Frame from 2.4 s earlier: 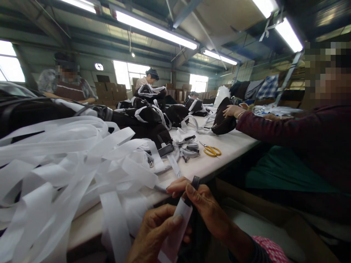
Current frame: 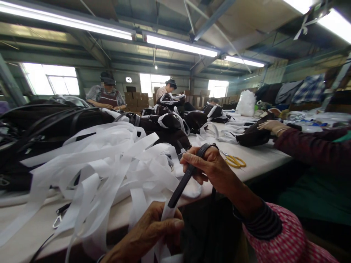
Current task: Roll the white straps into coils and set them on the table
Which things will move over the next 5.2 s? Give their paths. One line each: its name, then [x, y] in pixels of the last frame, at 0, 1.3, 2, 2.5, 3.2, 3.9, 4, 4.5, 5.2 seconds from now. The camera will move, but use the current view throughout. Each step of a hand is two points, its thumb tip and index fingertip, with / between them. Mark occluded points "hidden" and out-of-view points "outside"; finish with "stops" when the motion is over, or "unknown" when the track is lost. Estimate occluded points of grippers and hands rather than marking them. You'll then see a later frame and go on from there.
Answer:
long white strap sleeve: [165, 230] [153, 221] [156, 197] [159, 202] [146, 209] outside outside hidden hidden
black strap with metal clasp: [189, 172] [191, 147] [189, 137] [191, 145] [189, 122] [79, 107] [49, 93] [40, 88] hidden
left hand: [184, 223]/[182, 232] [165, 201]/[168, 209] [172, 193]/[164, 203] [179, 202]/[170, 209] [175, 163]/[164, 197] [40, 171]/[69, 185] [12, 155]/[51, 167] outside unknown
right hand: [183, 155]/[183, 165] [174, 152]/[177, 155] [170, 142]/[187, 153] [170, 154]/[183, 161] [157, 147]/[166, 151] [90, 51]/[114, 76] [24, 47]/[70, 75] [56, 47]/[78, 65] unknown

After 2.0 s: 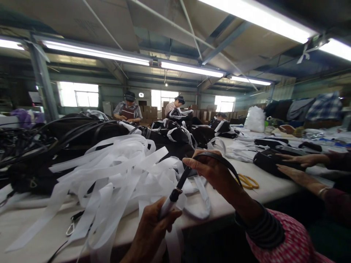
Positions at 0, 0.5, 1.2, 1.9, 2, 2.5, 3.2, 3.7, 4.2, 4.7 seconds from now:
long white strap sleeve: [166, 212] [171, 217] [162, 221] [40, 246] [19, 249] outside outside hidden hidden hidden
black strap with metal clasp: [200, 155] [202, 162] [201, 142] [120, 129] [103, 120] [93, 114] [14, 73] outside hidden hidden
left hand: [182, 210]/[174, 220] [190, 219]/[180, 227] [189, 178]/[177, 211] [85, 177]/[100, 191] [71, 163]/[89, 175] [36, 152]/[42, 172] outside unknown
right hand: [183, 158]/[198, 169] [183, 169]/[194, 177] [173, 163]/[180, 166] [135, 93]/[146, 107] [98, 93]/[118, 107] [112, 89]/[119, 97] [7, 38]/[31, 63] unknown

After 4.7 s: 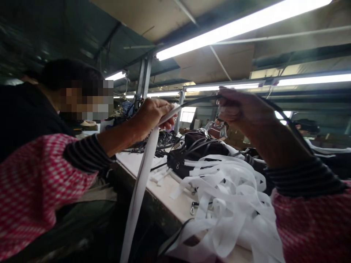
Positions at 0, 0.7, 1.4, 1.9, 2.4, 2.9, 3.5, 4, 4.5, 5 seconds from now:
long white strap sleeve: [140, 186] [146, 181] [171, 161] [176, 158] [179, 156] [187, 158] [191, 148] [162, 200] [160, 181] [150, 194]
black strap with metal clasp: [206, 99] [201, 117] [210, 101] hidden hidden hidden hidden hidden hidden hidden
left hand: [176, 108]/[177, 119] [174, 129]/[174, 139] [194, 116]/[190, 127] [199, 111]/[200, 119] [201, 113]/[200, 118] [201, 110]/[196, 108] [174, 119]/[184, 127] [175, 191]/[173, 213] [166, 177]/[167, 183] [160, 174]/[164, 178]
right hand: [218, 88]/[226, 95] [176, 119]/[185, 128] [191, 104]/[197, 117] [203, 92]/[200, 108] [207, 107]/[193, 116] [191, 142]/[178, 148] [193, 148]/[190, 159] [182, 186]/[175, 180] [174, 188]/[172, 193] [160, 249]/[162, 234]

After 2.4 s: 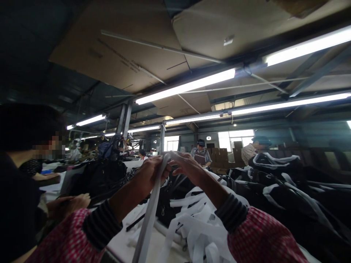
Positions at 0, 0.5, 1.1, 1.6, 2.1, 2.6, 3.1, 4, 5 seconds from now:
long white strap sleeve: [152, 205] [161, 204] [163, 191] outside [131, 245] outside outside [145, 237] outside
left hand: [169, 155]/[169, 160] [168, 154]/[165, 151] [141, 169]/[154, 172] [147, 255]/outside [135, 238]/[139, 245] [134, 234]/[139, 238] outside [147, 224]/[154, 222] [127, 259]/outside
right hand: [171, 150]/[164, 157] [163, 185]/[153, 194] [165, 191]/[165, 205] [160, 243]/[151, 237] [151, 249]/[149, 259] outside [156, 254]/[156, 253] outside outside

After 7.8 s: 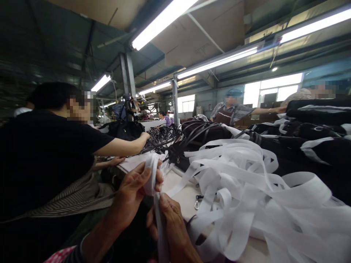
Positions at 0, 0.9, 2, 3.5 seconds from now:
long white strap sleeve: [152, 175] [165, 186] [174, 184] [172, 184]
left hand: [151, 168]/[160, 167] [168, 197]/[168, 195] [167, 191]/[175, 190] [169, 191]/[172, 192]
right hand: [163, 191]/[149, 216] [176, 195]/[174, 189] [181, 193]/[180, 194] [174, 194]/[174, 183]

